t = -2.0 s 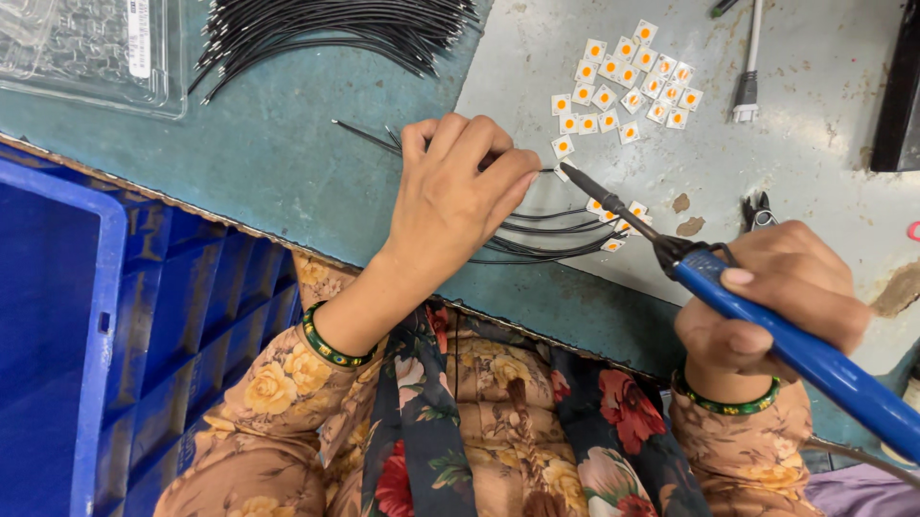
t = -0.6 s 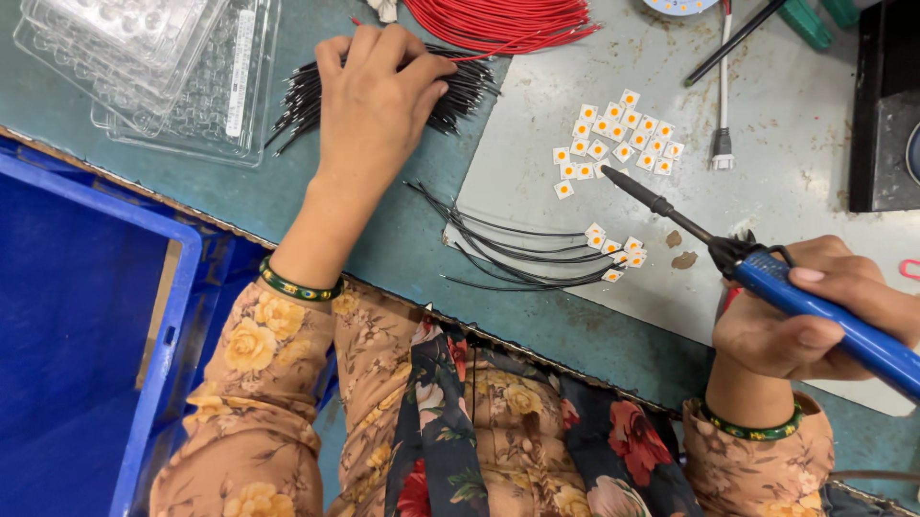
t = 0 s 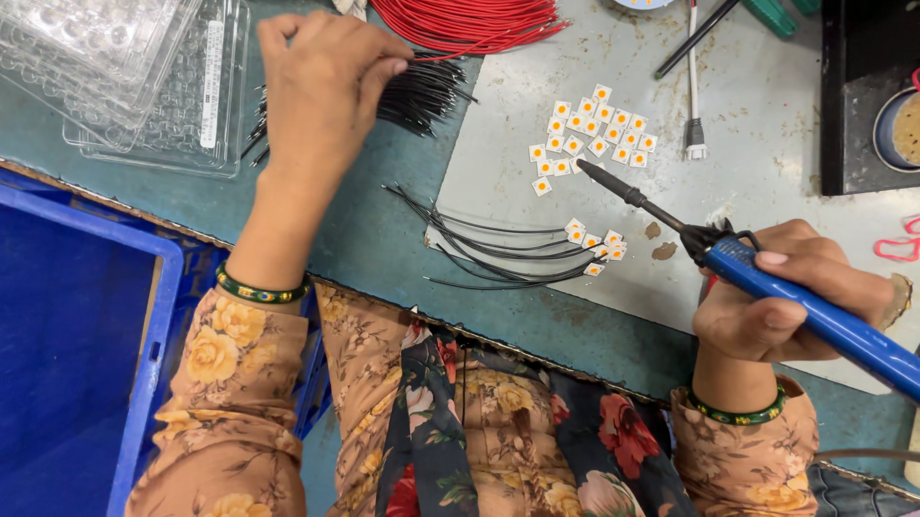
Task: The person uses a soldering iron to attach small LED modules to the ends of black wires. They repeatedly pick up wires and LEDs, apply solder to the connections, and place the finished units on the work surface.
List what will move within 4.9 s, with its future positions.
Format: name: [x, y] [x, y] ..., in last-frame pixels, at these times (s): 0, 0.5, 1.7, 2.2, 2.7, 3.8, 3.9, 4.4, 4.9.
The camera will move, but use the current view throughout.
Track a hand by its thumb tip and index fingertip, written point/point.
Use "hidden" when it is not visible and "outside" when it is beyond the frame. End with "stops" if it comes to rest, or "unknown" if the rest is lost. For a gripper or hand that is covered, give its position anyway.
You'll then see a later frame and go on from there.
blue soldering iron: [736, 263] [739, 257] [738, 263] [737, 258] [705, 267] [674, 261] [673, 261] [663, 261] [643, 263]
black wire: [338, 72] [438, 172] [457, 173] [446, 197] [454, 206] stops
left hand: [396, 59]/[395, 56] [503, 182]/[505, 168] [534, 191]/[531, 185] [521, 206]/[521, 196] [515, 209]/[511, 198] stops
right hand: [787, 313]/[806, 267] [795, 302]/[805, 263] [796, 308]/[816, 278] [792, 306]/[805, 272] [747, 306]/[765, 262] [687, 292]/[710, 248] [684, 292]/[707, 248] [674, 292]/[692, 250] [643, 274]/[666, 246]

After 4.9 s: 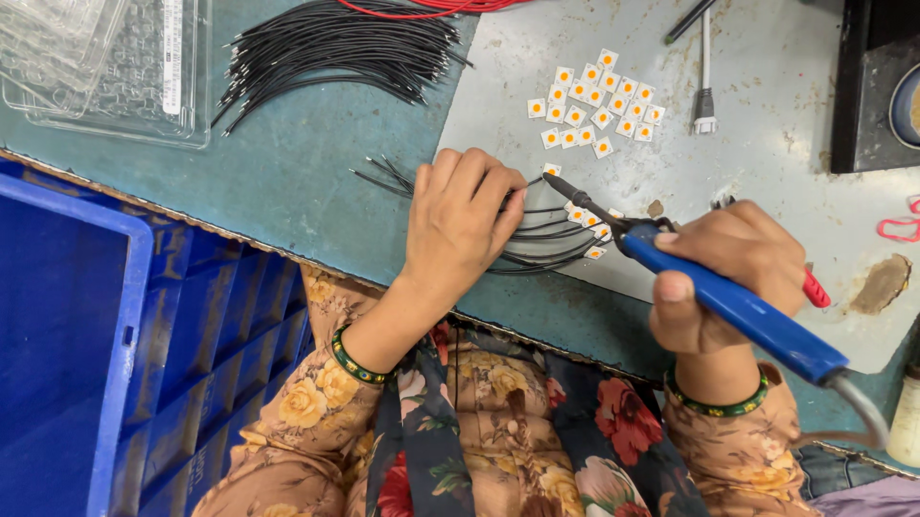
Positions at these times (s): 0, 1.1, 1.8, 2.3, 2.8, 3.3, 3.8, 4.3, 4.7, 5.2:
blue soldering iron: [667, 258] [765, 244] [798, 251] outside outside outside outside [884, 209] [782, 230] [771, 233]
black wire: [454, 195] [472, 197] [502, 223] stops
black wire: hidden hidden hidden hidden hidden [343, 75] [288, 48] [398, 155] [387, 151] [376, 146]
white LED module with orange dot: [552, 171] [568, 185] [605, 204] stops
left hand: [521, 195]/[518, 185] [539, 203]/[541, 193] [453, 106]/[450, 79] [594, 177]/[629, 156] [422, 106]/[452, 88] [412, 94]/[413, 76] [353, 29]/[354, 13] [483, 162]/[480, 150] [476, 156]/[475, 143] [469, 146]/[466, 135]
right hand: [667, 271]/[691, 240] [819, 287]/[834, 244] [854, 307]/[874, 259] outside outside outside outside outside/[917, 203] [857, 280]/[856, 224] [837, 287]/[830, 224]

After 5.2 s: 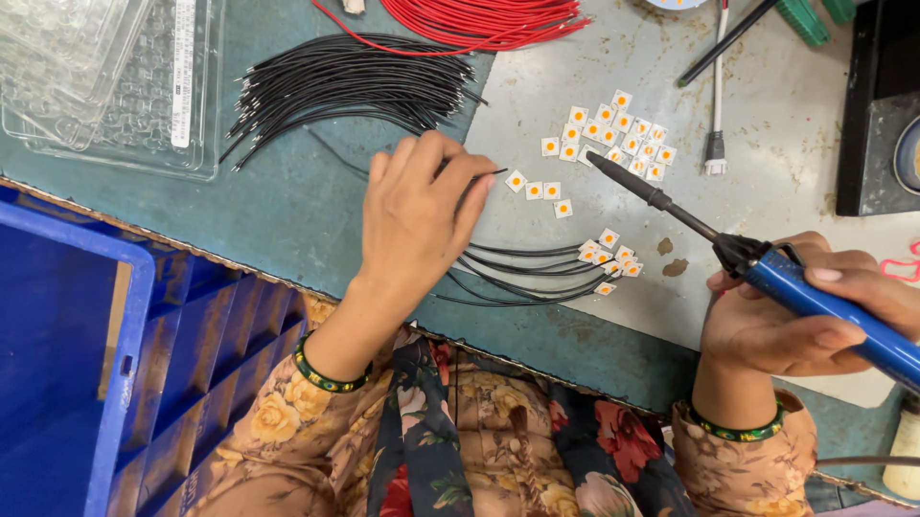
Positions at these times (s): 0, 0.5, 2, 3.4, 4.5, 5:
blue soldering iron: [779, 277] [791, 283] [726, 290] [670, 294] [704, 296] [762, 283]
black wire: [400, 180] [444, 223] [417, 213] [394, 209] [391, 214] [426, 221]
white LED module with orange dot: [516, 181] [530, 187] [530, 203] [527, 205] [522, 206] [540, 223]
left hand: [490, 182]/[488, 171] [519, 206]/[517, 196] [497, 218]/[498, 208] [498, 218]/[498, 205] [496, 219]/[496, 206] [510, 233]/[512, 223]
right hand: [844, 334]/[833, 271] [853, 343]/[860, 282] [761, 339]/[778, 279] [685, 322]/[706, 281] [741, 348]/[766, 296] [827, 333]/[834, 286]

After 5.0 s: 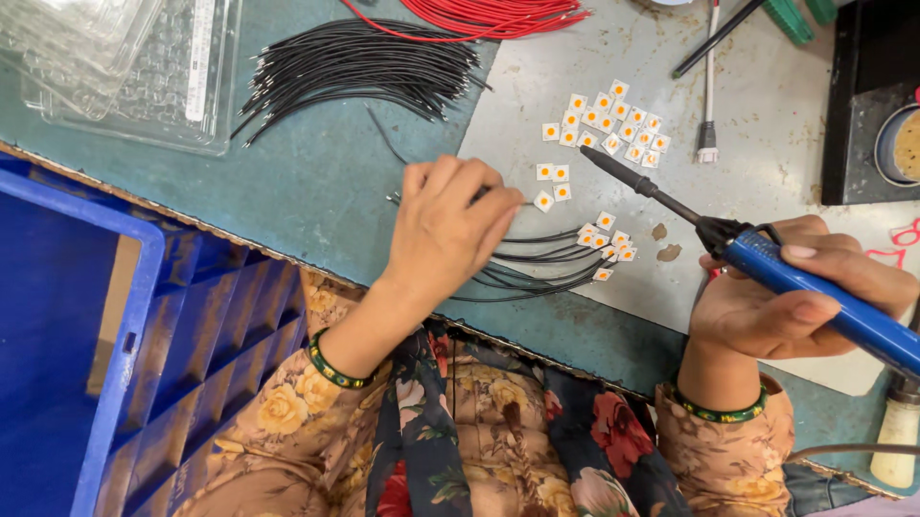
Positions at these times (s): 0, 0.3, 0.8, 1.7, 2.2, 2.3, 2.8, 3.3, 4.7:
blue soldering iron: [759, 256] [766, 257] [868, 241] [863, 239] [854, 236] [853, 238] [767, 259] [715, 277] [675, 296]
black wire: [438, 187] [483, 211] [509, 221] stops
black wire: hidden hidden hidden hidden [365, 96] [364, 93] [444, 190] [446, 164] [444, 168]
white LED module with orange dot: [543, 201] [579, 226] [586, 228] stops
white LED module with orange dot: [562, 192] [562, 192] [571, 192] [553, 196] [553, 196] [553, 196] [553, 196] [553, 196] [544, 204]
left hand: [512, 212]/[515, 201] [550, 240]/[554, 223] [567, 206]/[579, 185] [457, 106]/[454, 97] [435, 87]/[430, 76] [428, 83]/[424, 72] [500, 203]/[507, 191] [502, 200]/[519, 187] [501, 203]/[519, 190]
right hand: [821, 300]/[826, 258] [832, 303]/[838, 261] outside/[909, 242] outside/[900, 236] [915, 299]/[889, 235] [915, 301]/[887, 237] [820, 311]/[832, 258] [758, 321]/[771, 277] [697, 328]/[714, 286]

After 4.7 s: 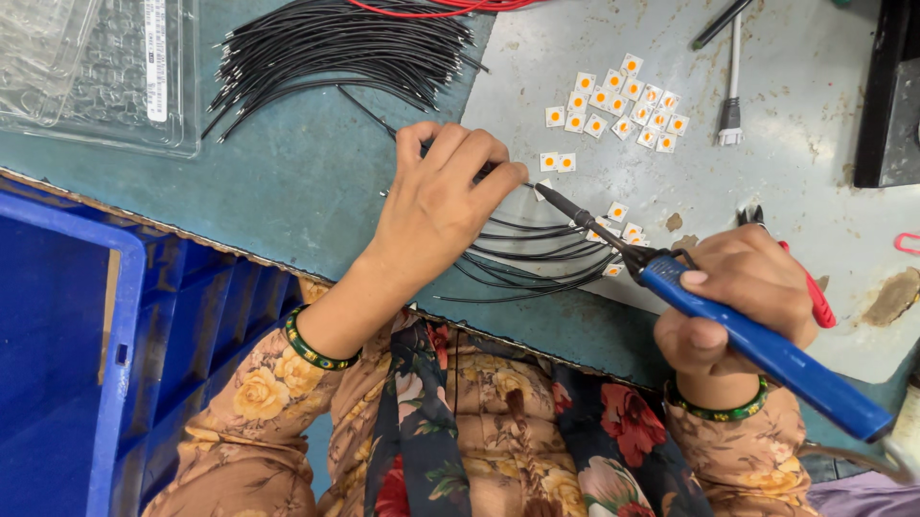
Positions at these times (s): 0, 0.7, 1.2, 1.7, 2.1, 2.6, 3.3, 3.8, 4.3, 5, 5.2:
blue soldering iron: [683, 287] [664, 294] [720, 284] [759, 266] [767, 256] [772, 252] [775, 253] [770, 256] [766, 258] [697, 267] [694, 267]
black wire: [428, 155] [427, 156] [428, 157] [473, 193] [502, 203] stops
black wire: hidden hidden hidden hidden [347, 61] [349, 38] [414, 116] [417, 133] [417, 132] [428, 169] [429, 170]
white LED module with orange dot: [543, 188] [541, 189] [541, 190] [588, 200] stops
left hand: [497, 187]/[517, 173] [498, 186]/[515, 172] [500, 187]/[514, 174] [536, 212]/[548, 193] [415, 80]/[422, 59] [421, 47]/[422, 42] [508, 152]/[525, 136] [505, 172]/[525, 158] [515, 173]/[521, 164] [516, 190]/[518, 179] [516, 191]/[519, 180]
right hand: [705, 324]/[726, 276] [681, 326]/[702, 284] [760, 331]/[781, 283] [822, 323]/[822, 280] [822, 321]/[837, 273] [829, 315]/[840, 262] [834, 314]/[844, 272] [832, 318]/[841, 272] [830, 317]/[834, 270] [719, 303]/[742, 257] [716, 302]/[739, 255]

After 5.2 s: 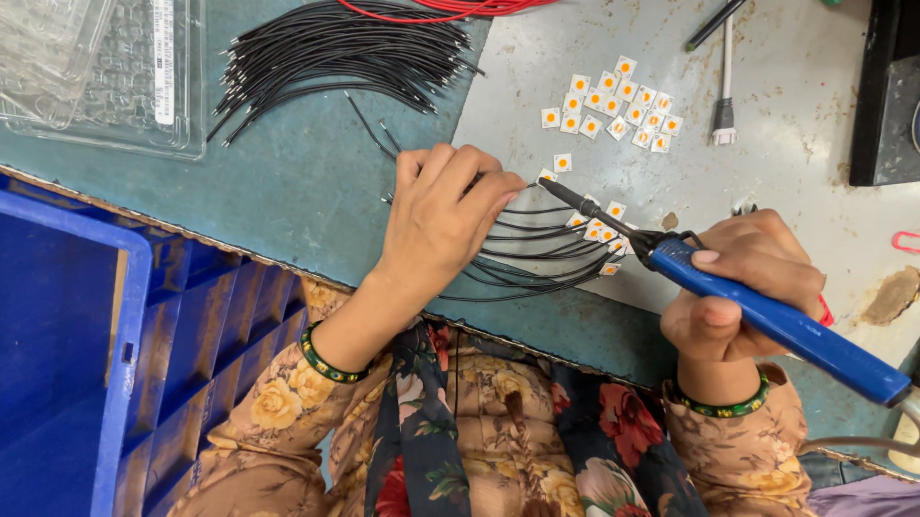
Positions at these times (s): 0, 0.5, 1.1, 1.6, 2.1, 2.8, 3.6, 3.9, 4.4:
blue soldering iron: [690, 269] [670, 280] [731, 278] [764, 252] [797, 250] [798, 252] [835, 256] stops
black wire: [427, 175] [426, 176] [428, 179] [454, 203] [461, 198] stops
black wire: hidden hidden hidden hidden [339, 59] outside [473, 157] [479, 163] [448, 156]
white LED module with orange dot: [548, 177] [547, 179] [546, 183] [565, 202] [572, 199] stops
left hand: [514, 195]/[516, 184] [511, 196]/[516, 184] [514, 197]/[516, 187] [531, 221]/[534, 207] [407, 73]/[413, 53] outside [546, 158]/[562, 144] [552, 178]/[567, 169] [529, 151]/[534, 139]
right hand: [712, 303]/[735, 257] [679, 305]/[700, 264] [787, 328]/[793, 286] [818, 303]/[815, 269] [866, 305]/[852, 266] [863, 310]/[855, 270] outside/[893, 267] stops

